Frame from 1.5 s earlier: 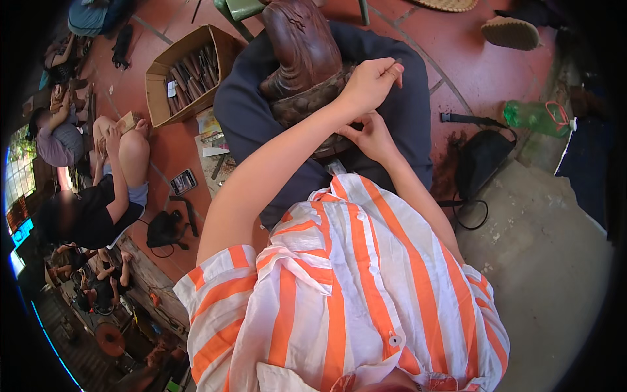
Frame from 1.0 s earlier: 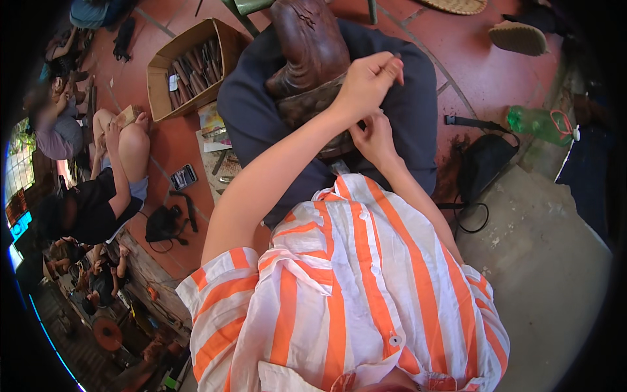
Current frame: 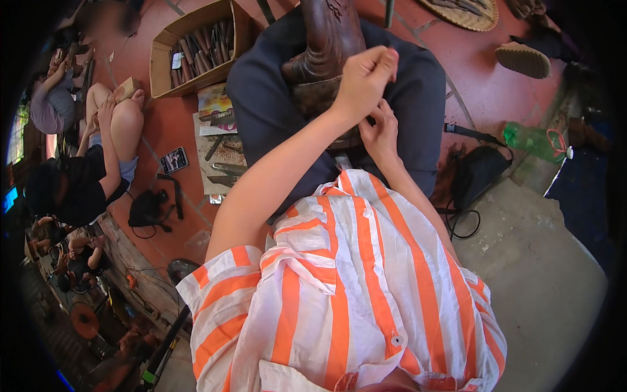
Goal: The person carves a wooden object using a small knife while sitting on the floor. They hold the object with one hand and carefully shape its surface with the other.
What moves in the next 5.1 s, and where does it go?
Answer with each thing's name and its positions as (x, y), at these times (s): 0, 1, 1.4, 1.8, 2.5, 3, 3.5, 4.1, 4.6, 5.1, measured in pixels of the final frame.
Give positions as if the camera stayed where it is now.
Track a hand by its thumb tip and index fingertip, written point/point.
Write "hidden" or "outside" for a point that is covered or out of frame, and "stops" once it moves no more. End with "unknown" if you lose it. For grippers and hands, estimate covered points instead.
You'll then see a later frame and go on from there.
left hand: (393, 52)/(391, 74) (406, 53)/(397, 76) (413, 58)/(403, 79) (417, 58)/(407, 79) (438, 107)/(426, 120) (451, 201)/(442, 183) (435, 163)/(416, 151) (444, 160)/(421, 148) stops
right hand: (351, 116)/(358, 112) (352, 122)/(355, 115) (351, 125)/(356, 117) (351, 121)/(354, 112) (366, 120)/(364, 105) (375, 150)/(377, 131) (358, 130)/(357, 117) stops

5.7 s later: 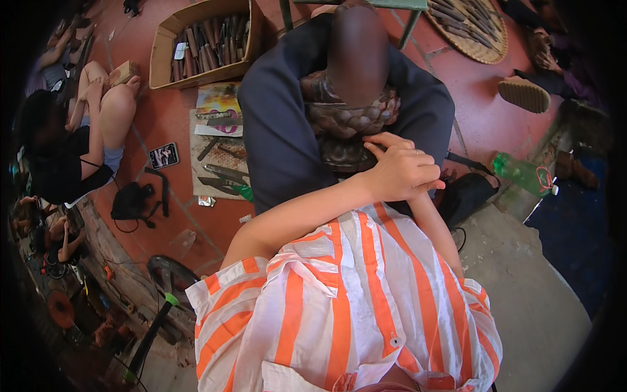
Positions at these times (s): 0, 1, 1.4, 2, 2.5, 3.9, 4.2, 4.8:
left hand: (442, 190)/(425, 180) (443, 198)/(423, 182) (434, 195)/(417, 181) (434, 199)/(416, 185) (436, 200)/(418, 182) (448, 184)/(425, 175) (450, 183)/(428, 173) (459, 241)/(444, 226)
right hand: (366, 154)/(367, 140) (369, 159)/(369, 146) (366, 153)/(367, 143) (365, 156)/(366, 144) (367, 157)/(368, 146) (368, 155)/(369, 142) (368, 156)/(368, 142) (381, 191)/(384, 180)

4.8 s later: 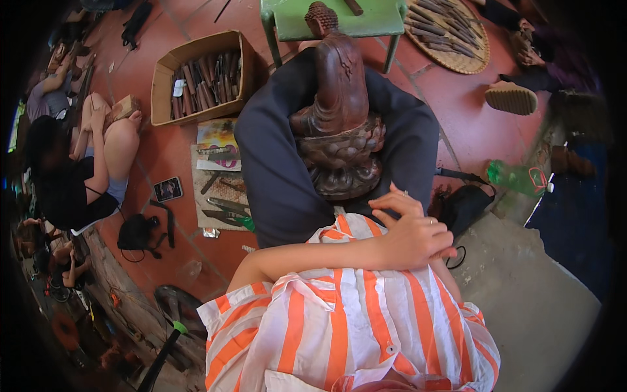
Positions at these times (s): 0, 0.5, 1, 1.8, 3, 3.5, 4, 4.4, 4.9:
left hand: (451, 256)/(435, 243) (430, 226)/(420, 211) (415, 210)/(396, 198) (419, 195)/(399, 189) (423, 202)/(401, 194) (432, 207)/(409, 197) (435, 205)/(412, 196) stops
right hand: (374, 215)/(376, 204) (368, 201)/(358, 181) (374, 187)/(353, 174) (378, 169)/(355, 157) (352, 182)/(344, 174) (353, 181)/(353, 170) stops

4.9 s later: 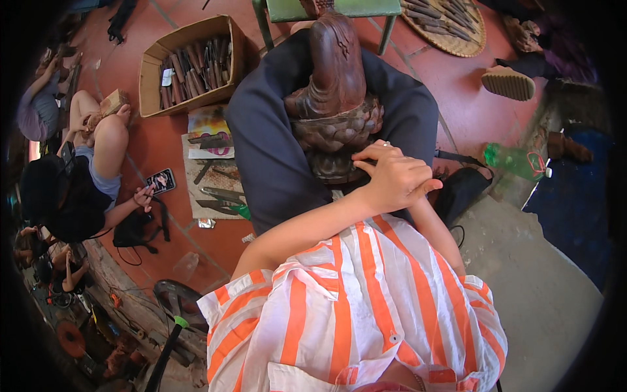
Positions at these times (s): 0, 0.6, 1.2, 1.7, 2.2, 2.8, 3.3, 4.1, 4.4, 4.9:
flat metal carving knife: hidden hidden hidden hidden (359, 172) hidden hidden hidden hidden (468, 184)
left hand: (440, 184)/(416, 175) (443, 190)/(416, 180) (443, 189)/(416, 178) (439, 256)/(452, 238) (359, 216)/(369, 189) (422, 214)/(400, 200) (433, 197)/(412, 189) (436, 194)/(412, 186) (447, 218)/(439, 196) (354, 220)/(358, 208)
right hand: (354, 161)/(354, 153) (356, 167)/(356, 159) (354, 163)/(355, 154) (390, 205)/(391, 198) (376, 176)/(374, 167) (357, 166)/(358, 156) (361, 167)/(363, 159) (359, 165)/(362, 156) (368, 168)/(370, 158) (446, 158)/(443, 155)

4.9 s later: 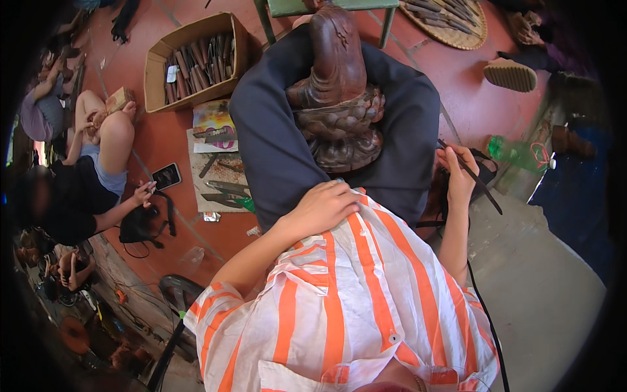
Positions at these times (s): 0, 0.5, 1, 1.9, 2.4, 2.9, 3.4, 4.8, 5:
flat metal carving knife: (471, 174) (452, 173) (315, 131) (312, 118) (318, 118) (321, 116) (325, 114) (344, 109) (466, 92)
left hand: (357, 211)/(360, 199) (343, 201)/(348, 188) (328, 135)/(326, 131) (314, 116)/(310, 116) (320, 116)/(314, 114) (322, 116)/(318, 115) (325, 112)/(323, 109) (322, 114)/(321, 103) (233, 128)/(231, 119)
right hand: (449, 148)/(446, 145) (416, 152)/(411, 148) (347, 150)/(342, 142) (342, 146)/(343, 143) (342, 145)/(341, 140) (343, 146)/(343, 142) (344, 147)/(346, 144) (356, 141)/(355, 137) (446, 127)/(441, 122)

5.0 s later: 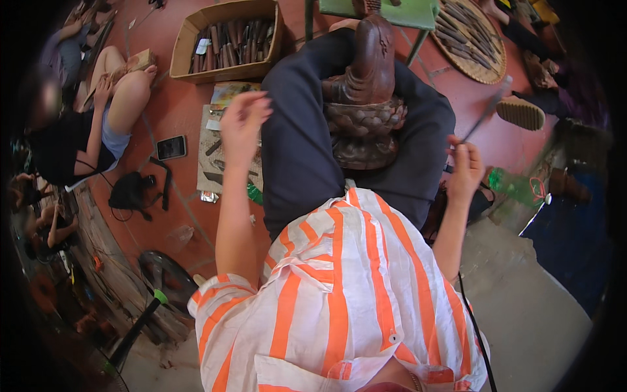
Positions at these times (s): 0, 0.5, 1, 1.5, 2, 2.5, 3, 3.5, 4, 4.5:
flat metal carving knife: (482, 118) (477, 168) (468, 174) (465, 158) (428, 152) (403, 113) (401, 115) (407, 118) (400, 114) (396, 106)
left hand: (264, 103)/(263, 95) (277, 115)/(277, 109) (351, 116)/(326, 79) (281, 96)/(281, 81) (294, 125)/(282, 102) (395, 124)/(400, 116) (393, 124)/(393, 116) (397, 124)/(398, 117) (393, 124)/(393, 118) (390, 115)/(388, 109)
right hand: (459, 146)/(455, 140) (452, 148)/(450, 147) (440, 151)/(438, 155) (446, 137)/(439, 147) (380, 152)/(380, 148) (356, 150)/(362, 145) (356, 149)/(359, 145) (360, 142)/(365, 140) (356, 149)/(363, 148) (356, 143)/(363, 145)

